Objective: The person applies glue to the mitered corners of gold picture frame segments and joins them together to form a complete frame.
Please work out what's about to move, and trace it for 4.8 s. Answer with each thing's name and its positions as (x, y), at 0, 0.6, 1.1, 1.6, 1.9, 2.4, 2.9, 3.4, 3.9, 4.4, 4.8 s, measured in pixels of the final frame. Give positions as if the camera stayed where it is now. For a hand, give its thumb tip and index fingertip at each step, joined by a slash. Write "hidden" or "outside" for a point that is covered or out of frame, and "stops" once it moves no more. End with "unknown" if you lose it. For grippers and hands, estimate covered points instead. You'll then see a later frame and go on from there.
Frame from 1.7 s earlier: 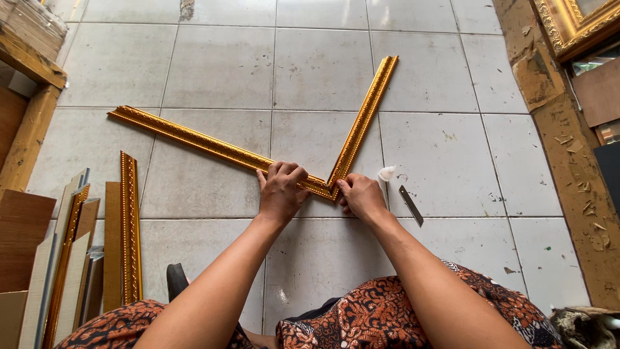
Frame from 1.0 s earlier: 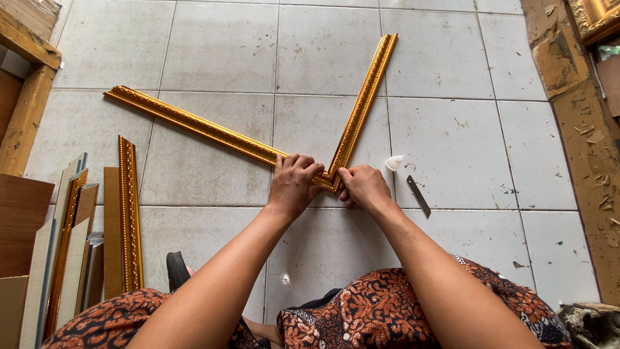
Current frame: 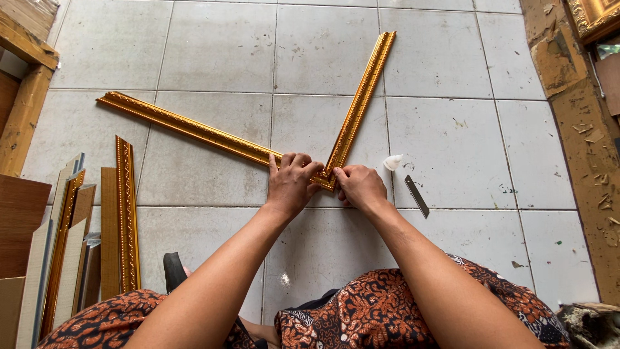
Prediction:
small white glue bottle: (391, 163) (391, 163) (391, 163) (391, 163) (391, 163) (391, 163) (363, 182) (339, 207) stops
left hand: (318, 189)/(322, 169) (318, 190)/(322, 169) (320, 188)/(323, 169) (318, 188)/(324, 169) (321, 184)/(341, 172) (319, 183)/(336, 184) stops
right hand: (336, 169)/(335, 188) (335, 170)/(333, 189) (334, 170)/(333, 189) (335, 170)/(334, 188) (341, 179)/(336, 192) (398, 178)/(403, 177) (357, 186)/(366, 179) (334, 220)/(344, 216) (331, 218)/(344, 215) stops

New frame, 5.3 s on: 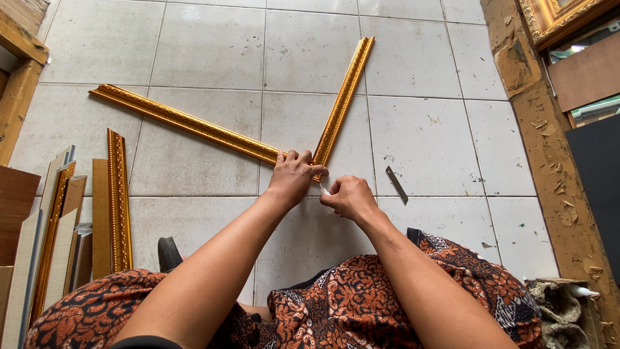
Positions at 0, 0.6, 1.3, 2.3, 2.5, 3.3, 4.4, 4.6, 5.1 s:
L-shaped gold frame section: (316, 170) (315, 170) (316, 170) (312, 167) (313, 174) (300, 196) (288, 161) stops
small white glue bottle: (325, 192) (363, 165) stops
left hand: (306, 175)/(322, 176) (304, 175)/(323, 175) (306, 175)/(323, 176) (289, 162)/(307, 147) (284, 172)/(307, 154) (272, 183)/(255, 175) (286, 144)/(255, 92) stops
right hand: (318, 199)/(330, 200) (362, 170)/(368, 159) (323, 193)/(333, 177) (328, 180)/(333, 175) (335, 168)/(332, 172) (317, 174)/(315, 182) (308, 174)/(313, 155) stops

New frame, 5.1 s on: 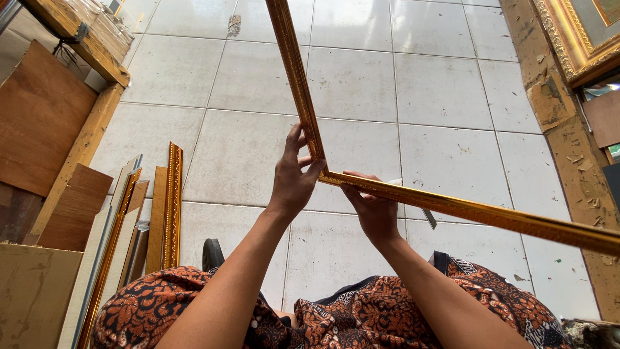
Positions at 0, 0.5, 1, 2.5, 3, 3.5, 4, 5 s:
L-shaped gold frame section: (324, 175) (322, 179) (319, 189) stops
small white glue bottle: (394, 182) (394, 182) (394, 182) (347, 188) (347, 190) (346, 190) (347, 190) (363, 183)
left hand: (323, 161)/(300, 116) (332, 192)/(332, 150) (317, 198)/(330, 174) (326, 200)/(337, 171) (325, 201)/(337, 173) (325, 200)/(338, 174) (324, 201)/(338, 174) (321, 204)/(338, 176)
right hand: (342, 185)/(345, 172) (330, 194)/(332, 179) (390, 195)/(411, 169) (340, 196)/(339, 189) (339, 197)/(338, 190) (339, 196)/(337, 192) (339, 196)/(337, 193) (360, 194)/(356, 184)

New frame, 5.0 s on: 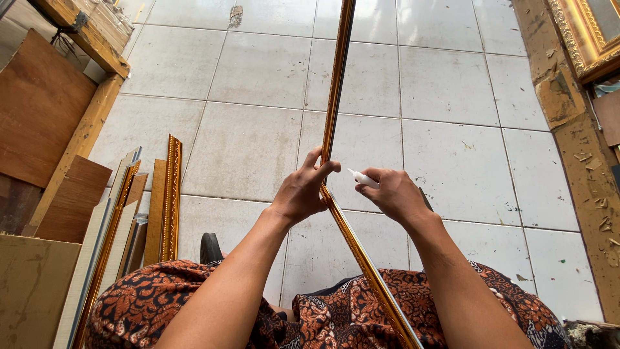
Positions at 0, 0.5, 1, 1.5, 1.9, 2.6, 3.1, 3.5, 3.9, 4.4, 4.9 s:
L-shaped gold frame section: (324, 187) (323, 186) (323, 182) (318, 175) (336, 172) (339, 169) (339, 170) (339, 167) (338, 167) (339, 166) (353, 172)
small white glue bottle: (365, 179) (365, 180) (364, 179) (362, 175) (361, 174) (361, 171) (361, 173) (366, 170) (370, 169) (397, 177) (396, 180)
left hand: (321, 200)/(340, 171) (323, 201)/(340, 171) (325, 198)/(338, 167) (327, 200)/(322, 166) (347, 194)/(320, 161) (337, 185)/(328, 157) (333, 185)/(329, 157) (348, 194)/(324, 157) (349, 194)/(323, 157) (343, 188)/(326, 155) (351, 195)/(342, 162)
right hand: (362, 190)/(358, 180) (361, 191)/(359, 181) (358, 190)/(356, 182) (355, 186)/(352, 178) (350, 181)/(353, 183) (349, 176)/(351, 174) (347, 177)/(351, 176) (354, 174)/(358, 174) (358, 172)/(362, 173) (390, 183)/(392, 173) (360, 160)/(385, 146)

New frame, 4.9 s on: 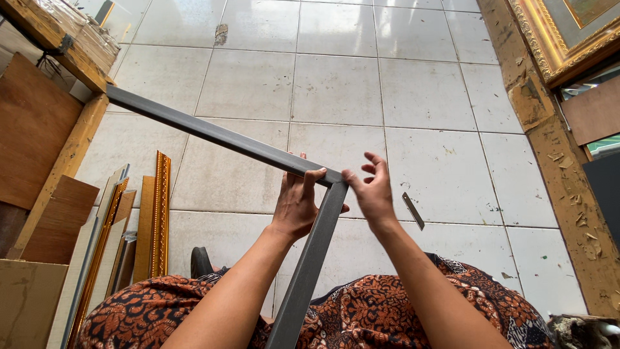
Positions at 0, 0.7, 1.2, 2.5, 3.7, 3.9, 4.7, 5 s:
L-shaped gold frame section: (335, 181) (312, 180) (319, 195) (324, 193) stops
short gold frame segment: (160, 215) (160, 215) (160, 215) (160, 215) (151, 177) (184, 142) (248, 168) (256, 169)
left hand: (336, 204)/(325, 172) (316, 196)/(304, 171) (299, 164)/(276, 155) (291, 188)/(283, 177) (164, 193)/(150, 195) (208, 152)/(194, 148) (240, 180)/(237, 177) (93, 264)/(96, 258)
right hand: (344, 169)/(367, 155) (327, 207)/(322, 181) (357, 160)/(356, 187) (332, 191)/(330, 196) (152, 197)/(157, 208) (198, 175)/(193, 179) (259, 204)/(263, 187) (116, 236)/(132, 220)

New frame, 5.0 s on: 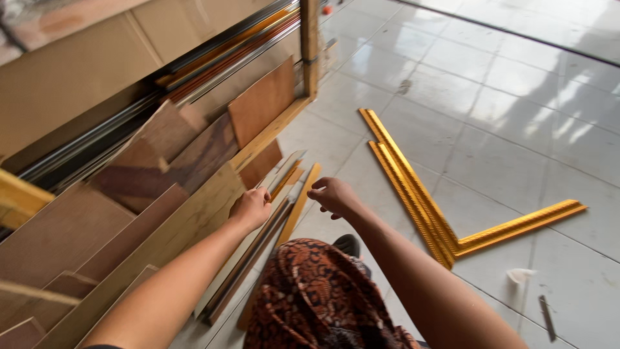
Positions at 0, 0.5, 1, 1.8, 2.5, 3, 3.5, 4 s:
L-shaped gold frame section: (455, 249) (455, 249) (455, 249) (455, 249) (455, 249) (455, 249) (455, 249) (438, 233)
short gold frame segment: (410, 202) (410, 202) (410, 202) (410, 202) (431, 190) (452, 214) (502, 216) (533, 240)
long gold frame segment: (271, 199) (241, 221) (324, 169) (403, 199) (384, 189) stops
left hand: (266, 205)/(267, 202) (258, 224)/(250, 218) (324, 162)/(329, 159) (413, 242)/(430, 238) (415, 218)/(444, 191) (454, 230)/(427, 219) (489, 227)/(475, 217) (451, 245)/(452, 226)
right hand: (308, 194)/(314, 189) (291, 206)/(295, 203) (355, 181)/(371, 171) (445, 244)/(436, 254) (484, 246)/(487, 237) (535, 247)/(514, 244) (470, 249)/(459, 246) (490, 257)/(478, 258)

